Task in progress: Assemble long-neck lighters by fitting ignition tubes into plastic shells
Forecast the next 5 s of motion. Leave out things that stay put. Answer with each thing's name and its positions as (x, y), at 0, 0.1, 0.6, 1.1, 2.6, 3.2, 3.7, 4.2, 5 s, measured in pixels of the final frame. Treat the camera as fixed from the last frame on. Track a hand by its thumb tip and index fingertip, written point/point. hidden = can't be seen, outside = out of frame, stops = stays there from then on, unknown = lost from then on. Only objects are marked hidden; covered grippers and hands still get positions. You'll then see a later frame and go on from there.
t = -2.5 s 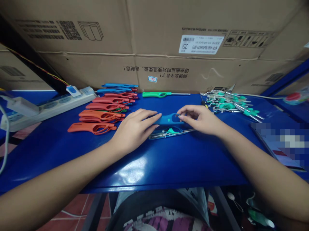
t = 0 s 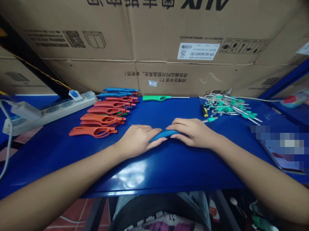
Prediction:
blue long-neck lighter: (163, 134) (164, 135) (164, 124) (164, 122) (162, 131) (171, 138) (175, 138) (179, 142) (177, 150)
black and yellow screwdriver: (204, 110) (204, 110) (204, 110) (204, 110) (204, 110) (204, 110) (203, 108) (193, 106) (154, 129)
left hand: (165, 140)/(161, 134) (165, 141)/(162, 134) (156, 130)/(158, 121) (155, 128)/(156, 121) (161, 133)/(156, 142) (162, 146)/(170, 133) (160, 147)/(164, 138) (163, 150)/(166, 144) (168, 160)/(170, 151)
right hand: (173, 137)/(167, 131) (173, 135)/(167, 132) (181, 124)/(175, 121) (184, 121)/(181, 110) (177, 133)/(173, 132) (183, 140)/(190, 136) (198, 113)/(203, 109) (192, 104)/(190, 105) (165, 131)/(158, 126)

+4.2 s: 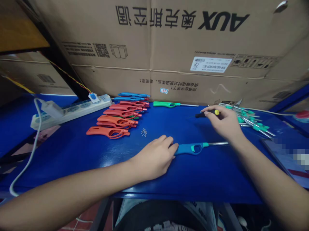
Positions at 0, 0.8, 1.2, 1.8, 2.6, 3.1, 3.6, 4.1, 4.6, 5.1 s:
blue long-neck lighter: (190, 149) (188, 157) (191, 152) (194, 147) (194, 147) (194, 147) (194, 147) (195, 146) (192, 146) (189, 147)
black and yellow screwdriver: (207, 114) (172, 134) (185, 122) (205, 117) (203, 120) (206, 119) (204, 121) (206, 117) (207, 123) (201, 123)
small metal screw: hidden hidden (155, 126) (174, 129) (174, 133) (174, 133) (175, 137) (182, 145) (183, 148) (182, 142)
left hand: (174, 155)/(176, 150) (179, 166)/(181, 157) (180, 160)/(184, 149) (176, 132)/(180, 135) (176, 132)/(176, 134) (178, 136)/(177, 136) (177, 138)/(176, 140) (182, 149)/(178, 151) (182, 153)/(178, 155) (177, 152)/(180, 140)
right hand: (204, 113)/(201, 113) (177, 137)/(170, 131) (194, 119)/(187, 119) (214, 110)/(207, 113) (211, 111)/(204, 116) (214, 111)/(207, 114) (211, 112)/(205, 116) (195, 111)/(194, 103) (191, 129)/(197, 105) (189, 128)/(198, 107)

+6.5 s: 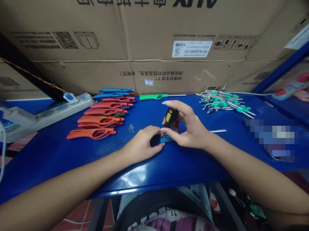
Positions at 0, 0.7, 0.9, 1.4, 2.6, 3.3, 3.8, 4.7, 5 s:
black and yellow screwdriver: (169, 118) (169, 116) (173, 124) (168, 115) (179, 121) (178, 119) (178, 119) (172, 115) (174, 119)
left hand: (163, 143)/(165, 138) (165, 145)/(166, 140) (166, 145)/(167, 140) (167, 146)/(167, 140) (168, 148)/(170, 137) (168, 145)/(173, 135) (168, 144)/(173, 134) (168, 144)/(173, 136) (168, 144)/(173, 137)
right hand: (164, 132)/(165, 104) (167, 126)/(164, 99) (164, 135)/(165, 111) (170, 121)/(163, 99) (171, 126)/(166, 107) (176, 121)/(166, 103) (178, 119)/(168, 106) (176, 114)/(164, 97) (183, 116)/(163, 106)

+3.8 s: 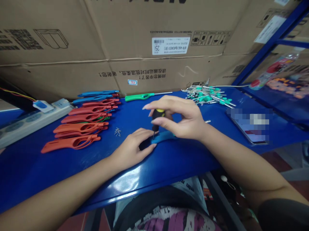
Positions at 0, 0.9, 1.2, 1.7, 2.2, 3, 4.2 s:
right hand: (157, 120)/(146, 106) (157, 114)/(143, 98) (161, 115)/(140, 107) (153, 124)/(148, 106) (160, 113)/(142, 104) (151, 124)/(148, 108) (154, 121)/(146, 111)

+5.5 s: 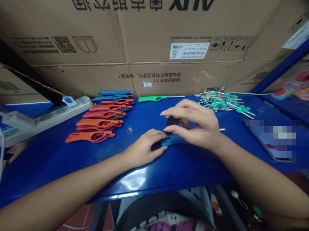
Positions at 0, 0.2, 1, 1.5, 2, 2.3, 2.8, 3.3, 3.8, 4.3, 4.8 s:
blue long-neck lighter: (174, 140) (175, 139) (174, 141) (175, 140) (175, 140) (172, 140) (156, 115) (154, 103) (160, 101) (161, 101) (156, 101)
black and yellow screwdriver: (172, 123) (172, 122) (175, 124) (172, 121) (169, 126) (168, 123) (211, 94) (196, 106) stops
left hand: (167, 148)/(172, 139) (168, 148)/(172, 139) (167, 148)/(171, 140) (168, 148)/(172, 138) (167, 147)/(171, 141) (167, 148)/(170, 141) (139, 118)/(146, 113) (140, 108)/(143, 103) (154, 106)/(156, 99) (157, 105)/(157, 98) (152, 98)/(152, 90)
right hand: (170, 128)/(162, 115) (180, 122)/(162, 107) (168, 129)/(163, 118) (176, 121)/(161, 106) (171, 125)/(160, 118) (163, 128)/(153, 114) (202, 92)/(206, 92) (193, 110)/(191, 107) (193, 109)/(191, 108) (193, 109)/(190, 106) (195, 109)/(192, 106)

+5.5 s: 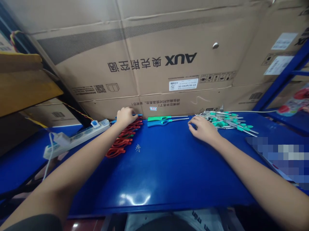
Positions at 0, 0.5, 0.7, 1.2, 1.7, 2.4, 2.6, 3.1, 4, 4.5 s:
blue plastic shell half: hidden hidden hidden (136, 111) (169, 132) (168, 146) (168, 146) (170, 141) (171, 146) (171, 146)
blue plastic shell half: hidden hidden hidden (136, 112) (169, 133) (167, 149) (168, 149) (169, 146) (175, 159) (174, 157)
left hand: (137, 115)/(135, 115) (137, 116)/(134, 113) (136, 116)/(134, 113) (137, 112)/(134, 108) (165, 134)/(167, 134) (164, 155)/(164, 138) (162, 152)/(164, 142) (159, 153)/(163, 139) (168, 166)/(170, 159) (166, 165)/(167, 158)
right hand: (190, 124)/(188, 126) (191, 123)/(190, 125) (191, 123)/(190, 124) (191, 123)/(189, 124) (187, 125)/(185, 128) (180, 158)/(178, 153) (180, 155)/(179, 151) (181, 134)/(181, 137) (232, 124)/(232, 120) (230, 126)/(230, 120)

